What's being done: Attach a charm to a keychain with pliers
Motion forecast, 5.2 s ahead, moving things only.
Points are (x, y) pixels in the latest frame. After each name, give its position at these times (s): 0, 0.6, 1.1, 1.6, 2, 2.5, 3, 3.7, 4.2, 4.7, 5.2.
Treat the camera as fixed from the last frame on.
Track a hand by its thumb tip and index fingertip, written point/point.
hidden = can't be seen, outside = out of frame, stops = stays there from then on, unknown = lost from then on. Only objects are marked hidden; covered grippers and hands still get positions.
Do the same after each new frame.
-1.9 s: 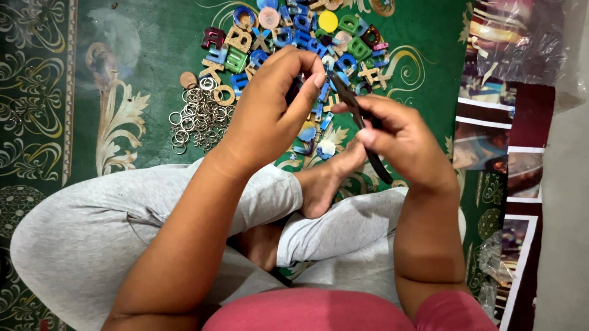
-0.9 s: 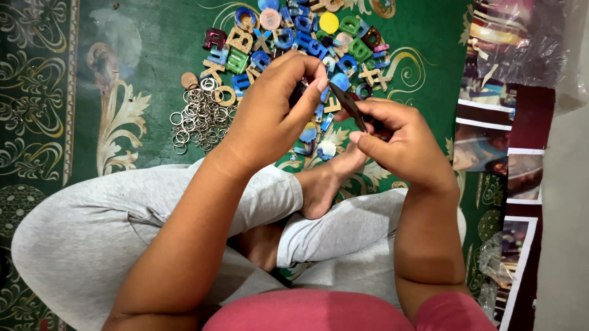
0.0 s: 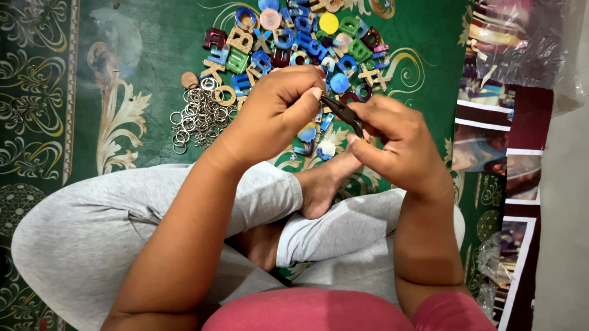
black pliers: (348, 116) (367, 97) (368, 112) (360, 129) (360, 124) (362, 122) (350, 107) (358, 117) (350, 120) (351, 117) (350, 122)
light blue and dark curved letter charm: (295, 79) (294, 73) (302, 84) (314, 93) (318, 95) (318, 94) (311, 86) (319, 92) (318, 104) (315, 102) (307, 107)
left hand: (320, 90)/(303, 113) (282, 54)/(307, 48) (298, 67)/(313, 60) (306, 71)/(319, 65) (309, 75)/(323, 66) (309, 75)/(322, 66) (320, 84)/(320, 78) (314, 79)/(322, 83) (321, 88)/(324, 96) stops
right hand: (350, 136)/(342, 112) (363, 120)/(351, 104) (359, 132)/(355, 116) (352, 143)/(339, 132) (352, 138)/(339, 129) (355, 137)/(345, 130) (349, 127)/(336, 113) (366, 124)/(358, 107) (342, 141)/(358, 118) (346, 137)/(359, 120) (346, 135)/(345, 119)

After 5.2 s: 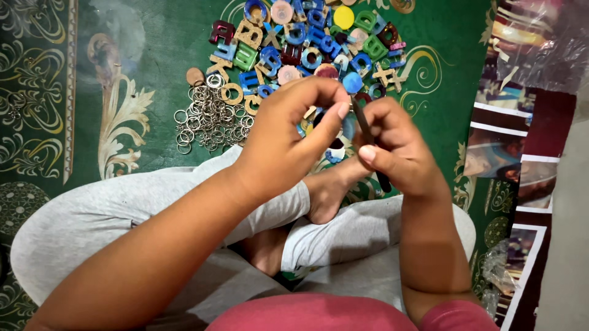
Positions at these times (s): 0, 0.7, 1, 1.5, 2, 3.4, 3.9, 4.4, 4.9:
black pliers: (368, 136) (362, 113) (349, 104) (418, 98) (414, 106) (349, 96) (387, 94) (362, 118) (344, 123)
light blue and dark curved letter charm: (324, 121) (326, 110) (320, 101) (400, 99) (388, 112) hidden hidden hidden hidden
small metal keychain chain: hidden hidden hidden hidden hidden hidden (349, 119) (326, 108) (323, 111)
left hand: (341, 106)/(347, 110) (320, 88)/(328, 89) (309, 80)/(317, 83) (278, 66)/(285, 62) (247, 40)/(256, 37) (312, 107)/(326, 97) (344, 124)/(349, 128) (321, 100)/(334, 98) (321, 106)/(332, 104)
right hand: (364, 150)/(363, 132) (366, 115)/(348, 101) (323, 116)/(329, 105) (402, 95)/(403, 94) (400, 106)/(401, 110) (317, 100)/(322, 94) (356, 96)/(357, 98) (333, 114)/(337, 108) (326, 117)/(328, 111)

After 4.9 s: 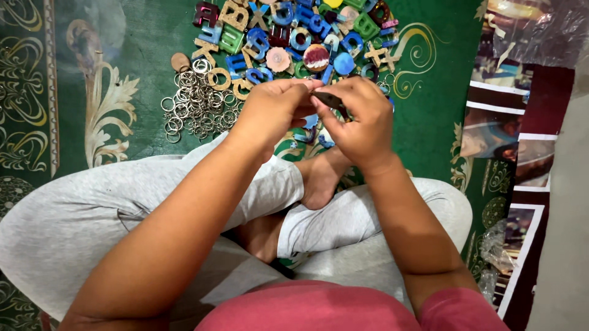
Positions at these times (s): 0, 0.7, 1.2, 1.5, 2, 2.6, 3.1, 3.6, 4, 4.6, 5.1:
black pliers: (333, 102) (374, 81) (389, 84) (396, 85) (383, 92) (360, 107) (352, 119) (353, 118) (357, 121) (357, 135) (367, 148)
small metal keychain chain: (312, 92) (338, 85) (353, 91) (358, 93) (342, 93) (324, 63) (330, 81) (328, 90) (335, 95) (338, 113) (345, 137)
left hand: (309, 87)/(321, 84) (332, 92)/(336, 82) (351, 96)/(343, 92) (350, 103)/(348, 98) (336, 97)/(337, 96) (316, 63)/(317, 66) (324, 80)/(318, 88) (324, 84)/(318, 95) (331, 91)/(308, 111) (340, 101)/(326, 140) (346, 121)/(328, 152)
right hand: (314, 97)/(316, 91) (345, 86)/(343, 87) (360, 90)/(356, 93) (367, 89)/(366, 89) (351, 96)/(350, 92) (354, 117)/(329, 84) (347, 138)/(335, 131) (347, 132)/(335, 130) (351, 137)/(337, 139) (351, 150)/(340, 150) (357, 162)/(346, 157)

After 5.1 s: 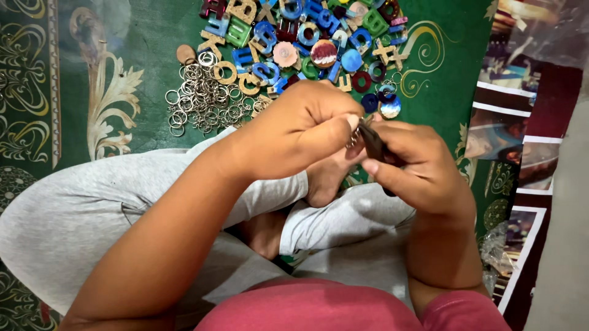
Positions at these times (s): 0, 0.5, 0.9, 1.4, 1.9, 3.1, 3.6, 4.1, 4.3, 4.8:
black pliers: (375, 147) (393, 160) (389, 158) (373, 135) (366, 109) (413, 132) (405, 118) (402, 112) (399, 110) (402, 107)
small metal keychain chain: (354, 135) (378, 133) (371, 139) (353, 113) (345, 86) (395, 105) (388, 95) (379, 85) (376, 89) (379, 78)
blue resin letter charm: hidden hidden hidden hidden hidden (372, 79) (284, 57) hidden hidden hidden
left hand: (359, 119)/(337, 150) (372, 128)/(361, 161) (361, 146)/(336, 149) (353, 113)/(315, 126) (342, 77)/(318, 105) (351, 88)/(375, 68) (277, 59)/(284, 47) (278, 105)/(278, 83) (283, 104)/(274, 86) (292, 60)/(294, 60)
right hand: (365, 161)/(354, 156) (385, 178)/(365, 177) (377, 174)/(386, 181) (360, 146)/(376, 156) (358, 118)/(364, 127) (399, 138)/(389, 146) (392, 127)/(384, 132) (388, 118)/(381, 125) stops

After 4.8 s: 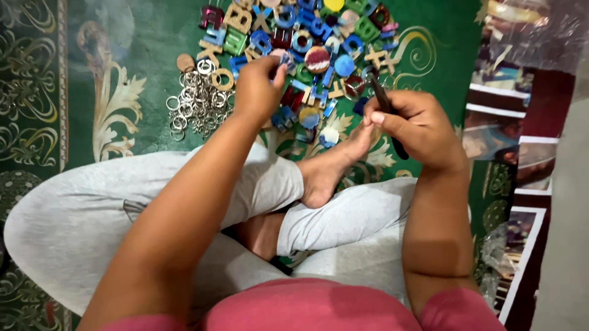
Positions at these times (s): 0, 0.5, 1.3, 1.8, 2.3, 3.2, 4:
black pliers: (386, 105) (403, 110) (391, 115) (396, 121) (388, 123) (385, 129) (370, 114)
small metal keychain chain: (363, 78) (383, 79) (372, 90) (375, 99) (371, 101) (364, 110) (347, 94)
blue and clear V letter charm: (286, 64) (324, 70) (328, 64) (340, 83) (339, 99) (341, 113) (338, 110)
left hand: (284, 65)/(287, 65) (324, 86)/(327, 46) (317, 71)/(323, 47) (320, 82)/(337, 63) (327, 86)/(351, 83) (335, 96)/(358, 103) (332, 95)/(344, 85)
right hand: (374, 114)/(367, 121) (390, 114)/(381, 123) (378, 121)/(372, 131) (382, 127)/(377, 138) (377, 135)/(371, 145) (374, 143)/(373, 152) (362, 127)/(360, 134)

